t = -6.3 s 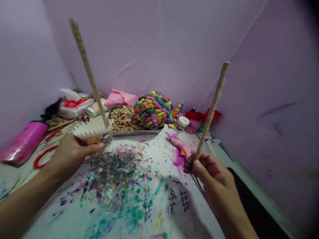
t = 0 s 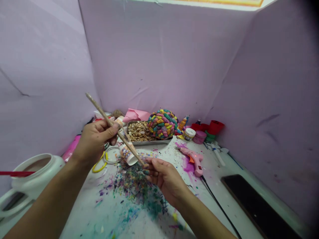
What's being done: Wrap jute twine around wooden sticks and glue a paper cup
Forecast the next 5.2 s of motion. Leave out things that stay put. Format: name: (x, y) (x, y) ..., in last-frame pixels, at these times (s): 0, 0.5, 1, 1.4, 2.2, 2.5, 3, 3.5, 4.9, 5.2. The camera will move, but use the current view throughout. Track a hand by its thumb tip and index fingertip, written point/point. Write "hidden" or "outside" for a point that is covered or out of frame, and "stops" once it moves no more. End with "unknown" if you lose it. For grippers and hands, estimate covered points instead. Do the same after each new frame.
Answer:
twine-wrapped wooden stick: (116, 130) (105, 120) (109, 129) (125, 140) (190, 175) (187, 176) (179, 154) (175, 157) (177, 157) (184, 152)
thin white tape roll: (113, 155) (113, 155) (113, 155) (113, 155) (113, 155) (100, 174) (145, 146) (148, 148) stops
left hand: (121, 128)/(120, 130) (112, 123)/(112, 125) (113, 124)/(111, 125) (126, 131)/(122, 133) (114, 164)/(118, 163) (108, 162)/(111, 163) (139, 157)/(139, 161) (150, 158)/(147, 161) (155, 160)/(164, 153) (151, 161)/(157, 163)

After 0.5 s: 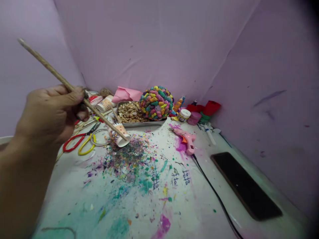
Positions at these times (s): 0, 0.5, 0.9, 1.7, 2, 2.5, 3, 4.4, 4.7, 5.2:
twine-wrapped wooden stick: (74, 90) (83, 104) (107, 118) (182, 156) (180, 157) (171, 133) (167, 136) (169, 136) (177, 131) (169, 136)
thin white tape roll: (101, 137) (101, 137) (101, 137) (101, 137) (85, 157) (131, 125) (135, 127) (134, 125) (132, 128) (133, 128)
left hand: (87, 97)/(86, 98) (87, 97)/(85, 99) (106, 107)/(102, 110) (99, 146)/(104, 146) (93, 145)/(98, 146) (124, 138)/(124, 142) (136, 139)/(134, 142) (142, 140)/(154, 132) (138, 141)/(145, 144) (135, 139)/(145, 137)

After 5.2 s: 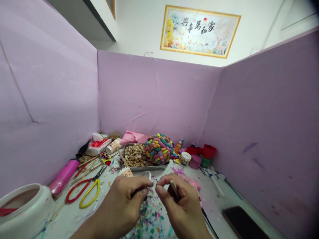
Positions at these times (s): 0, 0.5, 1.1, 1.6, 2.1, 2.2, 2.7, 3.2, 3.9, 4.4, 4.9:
twine-wrapped wooden stick: (174, 188) (161, 189) (160, 197) (153, 189) (170, 205) (173, 206) (185, 211) (197, 217) (208, 219) (206, 218) hidden
thin white tape roll: (145, 178) (140, 184) (142, 189) (145, 190) hidden hidden hidden (150, 179) (147, 202) (151, 203) (143, 210)
left hand: (147, 190)/(154, 187) (144, 184)/(137, 200) (147, 185)/(139, 204) (149, 184)/(140, 203) (151, 186)/(141, 205) (152, 187)/(143, 207) (146, 193)/(148, 210) (142, 200)/(154, 168) (157, 188)/(153, 178) (160, 184)/(157, 185) (157, 182)/(154, 194)
right hand: (158, 186)/(157, 190) (154, 185)/(148, 188) (148, 192)/(141, 183) (153, 190)/(144, 187) (153, 189)/(146, 196) (155, 188)/(150, 203) (152, 195)/(157, 208) (149, 199)/(146, 205) (164, 185)/(160, 179) (163, 184)/(158, 180) (163, 185)/(154, 176)

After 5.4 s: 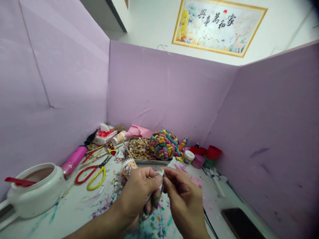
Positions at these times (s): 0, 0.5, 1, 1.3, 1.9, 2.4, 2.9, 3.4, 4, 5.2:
twine-wrapped wooden stick: hidden hidden hidden hidden hidden hidden (161, 171) (177, 187) (199, 210) (148, 218)
thin white tape roll: (154, 195) (154, 185) (150, 190) (151, 192) (153, 198) (147, 201) (126, 173) (147, 181) (149, 182) (158, 208)
left hand: (165, 174)/(160, 185) (160, 176)/(156, 182) (159, 175)/(158, 183) (160, 175)/(163, 187) (159, 180)/(163, 194) (155, 171)/(152, 180) (139, 163)/(148, 164) (154, 175)/(154, 180) (157, 177)/(158, 181) (165, 186)/(160, 191)
right hand: (164, 178)/(159, 172) (160, 178)/(155, 175) (164, 176)/(160, 175) (165, 173)/(163, 170) (162, 177)/(164, 181) (162, 185)/(162, 190) (159, 175)/(157, 173) (160, 179)/(156, 175) (165, 180)/(158, 178) (171, 188)/(166, 187)

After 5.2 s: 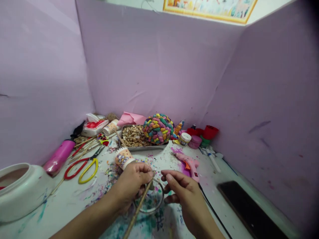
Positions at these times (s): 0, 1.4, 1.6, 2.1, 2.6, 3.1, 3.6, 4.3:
twine-wrapped wooden stick: (139, 209) (156, 222) (159, 207) (165, 198) (167, 196) (170, 193) (170, 215) (169, 195)
thin white tape roll: (150, 197) (126, 203) stops
left hand: (158, 174)/(152, 179) (170, 199)/(167, 200) (169, 199)/(165, 181) (170, 200)/(174, 185) (170, 201)/(172, 183) (172, 198)/(176, 196) (175, 179)/(168, 172) (161, 170)/(159, 173)
right hand: (164, 174)/(160, 173) (170, 184)/(168, 191) (170, 185)/(167, 187) (174, 186)/(172, 191) (174, 186)/(173, 191) (176, 184)/(174, 190) (173, 183)/(167, 179) (163, 198)/(160, 182)

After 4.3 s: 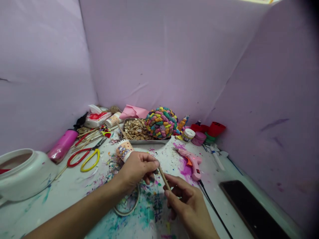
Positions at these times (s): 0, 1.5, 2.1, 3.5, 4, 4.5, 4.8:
twine-wrapped wooden stick: (168, 188) (166, 203) (168, 205) (168, 207) (168, 204) (168, 206) (168, 207)
left hand: (161, 163)/(159, 166) (165, 175)/(159, 176) (168, 178)/(162, 180) stops
right hand: (162, 191)/(160, 175) (164, 170)/(163, 177) (165, 172)/(166, 179) (166, 174)/(166, 179) (167, 175)/(165, 179) (167, 175)/(167, 180) (168, 176)/(168, 180)

